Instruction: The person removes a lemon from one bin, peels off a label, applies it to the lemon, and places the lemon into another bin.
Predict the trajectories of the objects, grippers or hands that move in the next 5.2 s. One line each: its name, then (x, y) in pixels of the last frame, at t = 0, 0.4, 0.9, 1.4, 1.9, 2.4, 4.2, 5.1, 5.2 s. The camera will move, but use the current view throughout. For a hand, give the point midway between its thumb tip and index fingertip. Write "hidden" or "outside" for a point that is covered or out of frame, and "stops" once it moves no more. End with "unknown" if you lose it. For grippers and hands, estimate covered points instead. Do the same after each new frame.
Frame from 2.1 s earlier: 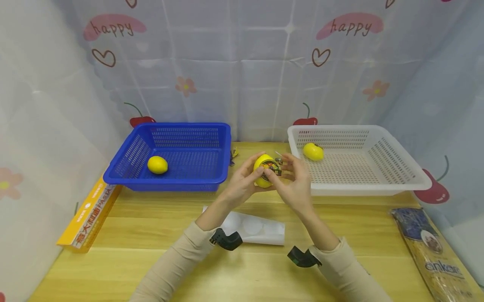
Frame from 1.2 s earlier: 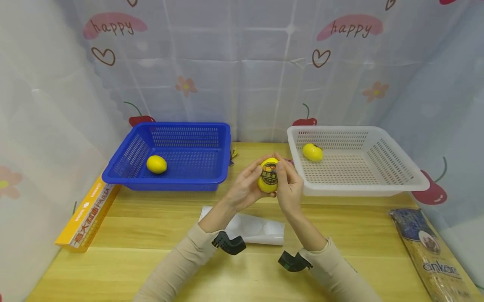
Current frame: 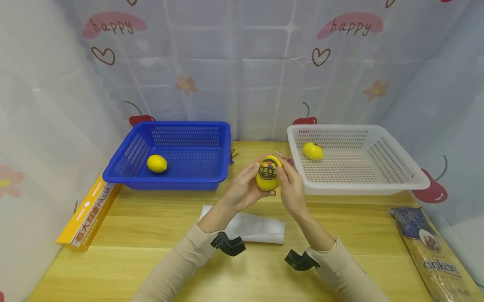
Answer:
yellow lemon: (268, 174) (268, 173) (271, 174) (267, 170) (271, 168) (323, 137) hidden (345, 152) (345, 152)
left hand: (267, 160) (265, 160) (271, 159) (265, 157) (268, 155) (215, 146) (167, 144) (171, 156) (171, 157)
right hand: (277, 160) (279, 160) (271, 164) (274, 163) (270, 167) (322, 137) unknown

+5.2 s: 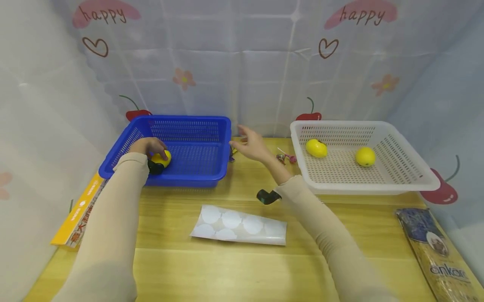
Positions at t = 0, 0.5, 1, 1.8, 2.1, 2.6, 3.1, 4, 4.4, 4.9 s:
yellow lemon: (161, 158) (175, 143) (195, 129) (242, 182) (251, 190) (255, 194) (255, 192) stops
white sheet of round labels: (240, 226) (240, 226) (240, 226) (240, 226) (240, 226) (240, 226) (241, 229) (242, 242) (252, 229) (246, 210)
left hand: (169, 155) (182, 139) (199, 121) (247, 173) (257, 184) (261, 187) (260, 186) (262, 202) (267, 200) (261, 195)
right hand: (237, 134) (224, 147) (225, 147) (268, 188) (285, 212) (284, 226) (283, 228) (283, 211) (290, 199) (296, 185)

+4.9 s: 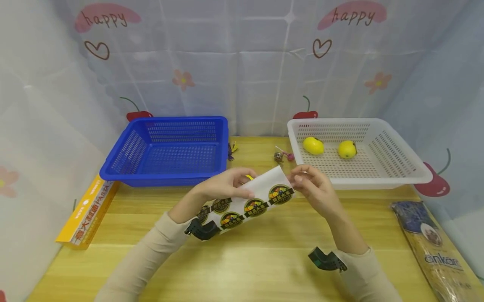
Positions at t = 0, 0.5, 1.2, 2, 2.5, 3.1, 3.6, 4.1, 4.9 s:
white sheet of round labels: (246, 202) (257, 194) (265, 196) (266, 206) stops
round black and gold label: hidden (240, 197) (255, 197) (259, 201) stops
right hand: (293, 179) (295, 175) (299, 169) (268, 194) (271, 193) (270, 195) stops

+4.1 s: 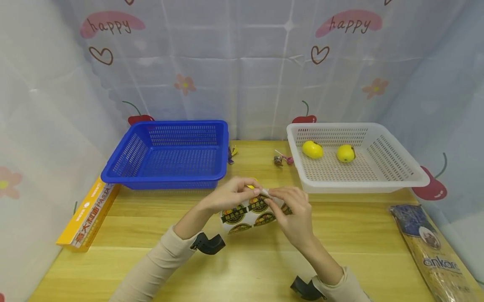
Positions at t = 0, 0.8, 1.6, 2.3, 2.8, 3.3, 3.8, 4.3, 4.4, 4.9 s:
yellow lemon: (250, 185) (250, 185) (250, 185) (250, 185) (250, 185) (250, 185) (249, 187) (249, 185) (249, 184) (256, 176)
white sheet of round labels: (263, 211) (264, 211) (265, 209) (268, 210) (259, 228) (265, 239) stops
round black and gold label: (259, 204) (259, 204) (261, 202) (262, 200) (260, 209) (268, 197) (272, 195) (274, 187) (274, 184) (269, 178)
left hand: (263, 194) (263, 193) (264, 185) (262, 183) (257, 208) (249, 204) (255, 185) (257, 184) (256, 182) (259, 170)
right hand: (269, 198) (270, 199) (269, 195) (270, 198) (271, 210) (279, 199) (283, 196) (283, 187) (283, 185) (277, 175)

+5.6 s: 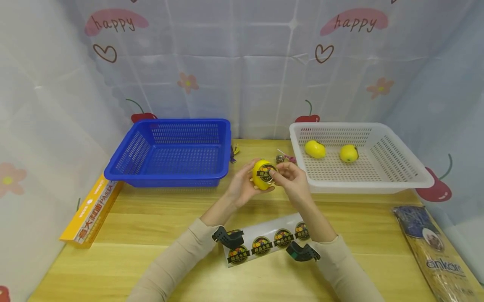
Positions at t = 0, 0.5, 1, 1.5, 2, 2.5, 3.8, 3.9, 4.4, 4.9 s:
yellow lemon: (263, 174) (264, 175) (267, 172) (270, 173) (267, 173) (266, 172) (327, 143) (327, 144) (324, 158) (324, 168)
round black and gold label: (267, 174) (268, 174) (270, 170) (273, 174) (265, 173) (265, 170) (327, 138) (328, 138) (324, 154) (322, 162)
left hand: (261, 161) (265, 166) (265, 163) (268, 166) (264, 166) (265, 163) (223, 171) (222, 173) (221, 175) (212, 152)
right hand: (275, 171) (274, 173) (275, 165) (269, 161) (277, 157) (274, 160) (324, 142) (325, 143) (323, 159) (321, 168)

